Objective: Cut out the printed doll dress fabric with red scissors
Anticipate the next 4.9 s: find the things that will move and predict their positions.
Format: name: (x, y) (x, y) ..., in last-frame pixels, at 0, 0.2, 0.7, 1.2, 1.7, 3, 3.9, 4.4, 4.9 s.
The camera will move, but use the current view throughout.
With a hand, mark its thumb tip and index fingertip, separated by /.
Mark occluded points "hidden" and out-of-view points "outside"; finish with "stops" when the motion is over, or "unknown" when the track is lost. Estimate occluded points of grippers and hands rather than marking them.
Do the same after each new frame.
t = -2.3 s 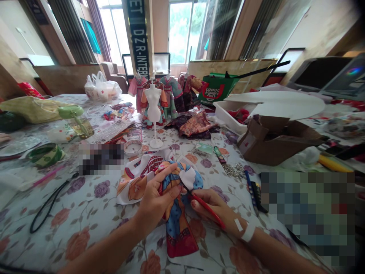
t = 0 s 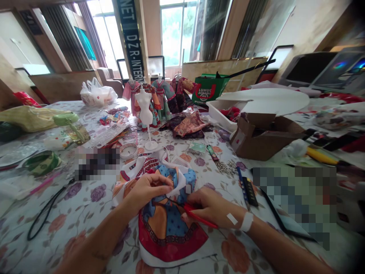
red-handled scissors: (190, 212) (191, 213) (192, 207) stops
left hand: (172, 187)/(174, 186) (171, 184)/(175, 183) (168, 179)/(172, 173) (170, 190)/(172, 170) (169, 196)/(172, 173) stops
right hand: (183, 216)/(200, 220) (182, 218)/(202, 219) (181, 210)/(200, 212) (182, 209)/(199, 210) (183, 210)/(199, 214) (183, 207)/(197, 212) (182, 208)/(197, 217) (181, 209)/(197, 215) (182, 209)/(197, 213)

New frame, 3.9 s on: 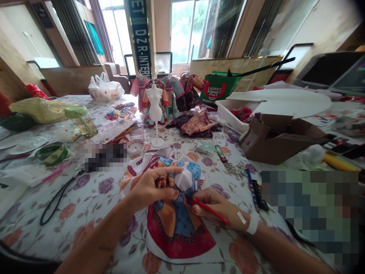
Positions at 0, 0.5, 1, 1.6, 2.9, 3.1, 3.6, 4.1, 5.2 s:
red-handled scissors: (203, 205) (203, 205) (202, 205) (203, 204) (202, 204) (202, 203) (201, 202) (201, 201) (197, 211)
left hand: (178, 194)/(182, 171) (178, 193)/(181, 170) (178, 192)/(181, 169) (177, 187)/(180, 167) (180, 190)/(181, 167) (180, 189)/(180, 166) (181, 187)/(180, 165) (180, 187)/(180, 165) (179, 184)/(180, 182)
right hand: (191, 207)/(206, 217) (191, 207)/(205, 215) (191, 207)/(205, 212) (191, 206)/(206, 212) (191, 203)/(203, 211) (191, 204)/(204, 211) (190, 203)/(205, 210) (190, 201)/(205, 210) (186, 215)/(205, 219)

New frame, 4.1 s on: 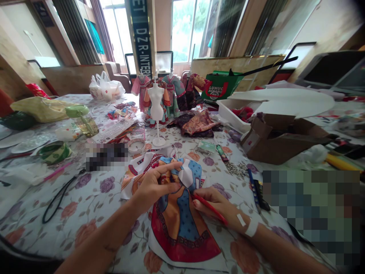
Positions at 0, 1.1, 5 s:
red-handled scissors: (202, 201) (198, 211) (199, 177)
printed doll dress fabric: (179, 209) (175, 213) (176, 186)
left hand: (182, 186)/(182, 164) (181, 183)/(181, 182) unknown
right hand: (191, 201)/(206, 209) (187, 214)/(207, 218) (189, 176)/(196, 185)

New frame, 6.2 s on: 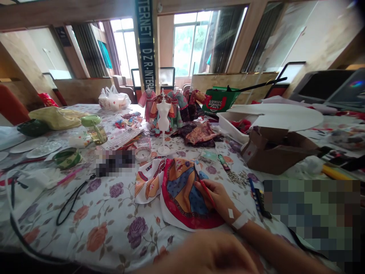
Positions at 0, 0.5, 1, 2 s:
red-handled scissors: (204, 187) (205, 188) (203, 196) (226, 186)
printed doll dress fabric: (182, 191) (183, 193) (180, 198) (190, 187)
right hand: (195, 183)/(202, 194) (196, 186)/(206, 195) (194, 193)/(206, 202) (214, 184)/(225, 196)

